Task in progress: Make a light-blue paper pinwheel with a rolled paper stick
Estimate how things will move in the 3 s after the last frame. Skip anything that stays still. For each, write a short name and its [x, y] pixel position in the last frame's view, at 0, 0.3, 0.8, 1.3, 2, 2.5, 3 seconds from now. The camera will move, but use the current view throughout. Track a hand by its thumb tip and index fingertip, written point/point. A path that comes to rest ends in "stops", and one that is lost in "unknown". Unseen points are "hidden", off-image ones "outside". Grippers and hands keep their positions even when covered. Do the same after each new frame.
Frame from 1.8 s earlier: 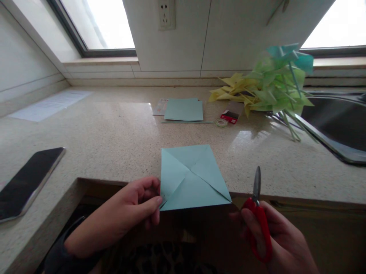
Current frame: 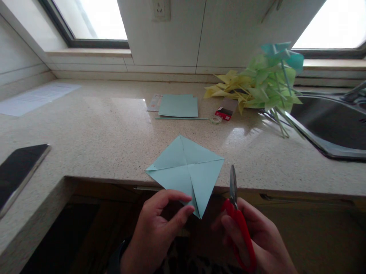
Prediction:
red-handled scissors: [235, 209] [256, 217] [226, 198] [220, 193] stops
left hand: [192, 207]/[188, 203] [196, 219]/[189, 204] [191, 208]/[190, 208] [190, 215]/[189, 200] [195, 216]/[198, 222] [195, 211]/[197, 224] [194, 214]/[202, 226]
right hand: [219, 212]/[219, 225] [232, 217]/[227, 224] [208, 207]/[208, 208] [196, 209]/[204, 205] [195, 211]/[206, 208] [195, 213]/[204, 209] [194, 209]/[205, 211]

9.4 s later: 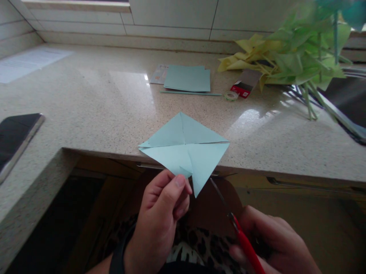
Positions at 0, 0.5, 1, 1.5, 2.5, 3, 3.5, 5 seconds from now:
light-blue paper square with diagonal cuts: [185, 145] [195, 151] [190, 141] [187, 145] [198, 144] [191, 142] [187, 140] [179, 137]
red-handled scissors: [234, 221] [240, 216] [245, 212] [250, 207] [212, 209] [209, 209] [236, 207] [244, 222]
left hand: [185, 173]/[186, 195] [191, 179]/[191, 204] [192, 178]/[197, 191] [193, 182]/[201, 181] [193, 183]/[197, 184] [198, 183]/[196, 185] [167, 170]/[169, 175] [189, 183]/[182, 173]

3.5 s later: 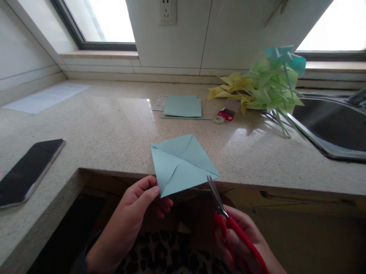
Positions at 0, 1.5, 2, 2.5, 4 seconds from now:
light-blue paper square with diagonal cuts: [182, 159] [176, 156] [176, 156] [181, 159] [191, 165]
red-handled scissors: [225, 218] [230, 231] hidden hidden [219, 194]
left hand: [165, 185]/[167, 190] [185, 197]/[179, 188] [181, 195]/[180, 188] [182, 194]/[181, 197] [185, 196]/[178, 197]
right hand: [224, 235]/[213, 233] [230, 248]/[228, 253] unknown

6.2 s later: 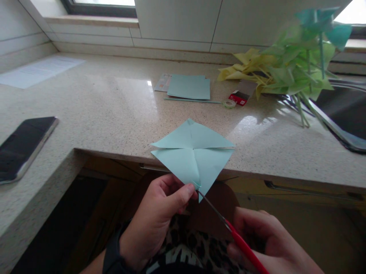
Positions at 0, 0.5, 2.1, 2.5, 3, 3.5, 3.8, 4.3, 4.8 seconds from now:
red-handled scissors: hidden hidden [229, 226] [228, 225] [230, 227] [226, 230] [221, 225] [221, 224] [220, 223]
left hand: [198, 185]/[196, 187] [199, 184]/[197, 187] [197, 186]/[198, 189] [198, 187]/[197, 192] [199, 188]/[197, 197] [199, 184]/[199, 195] [200, 180]/[199, 192] [198, 179]/[198, 191] [197, 179]/[196, 190]

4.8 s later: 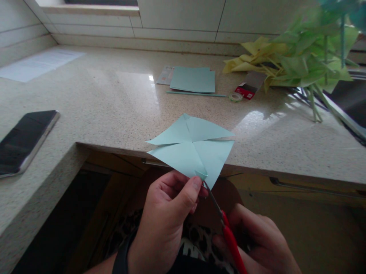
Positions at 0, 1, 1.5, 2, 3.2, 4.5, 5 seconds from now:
light-blue paper square with diagonal cuts: [192, 141] [186, 138] [188, 144] [188, 145] [178, 134] [192, 141] [197, 146]
red-handled scissors: [225, 219] [233, 213] [232, 207] [233, 205] [234, 201] [248, 202] [235, 184]
left hand: [203, 175]/[202, 186] [188, 168]/[191, 179] [210, 186]/[202, 176] [209, 192]/[202, 175] [120, 155]/[121, 158] [195, 183]/[192, 187] [200, 191]/[195, 194]
right hand: [215, 232]/[235, 249] [220, 225]/[237, 240] [220, 218]/[238, 232] [223, 212]/[237, 226] [228, 206]/[239, 223] [233, 207]/[244, 225] [210, 188]/[218, 192]

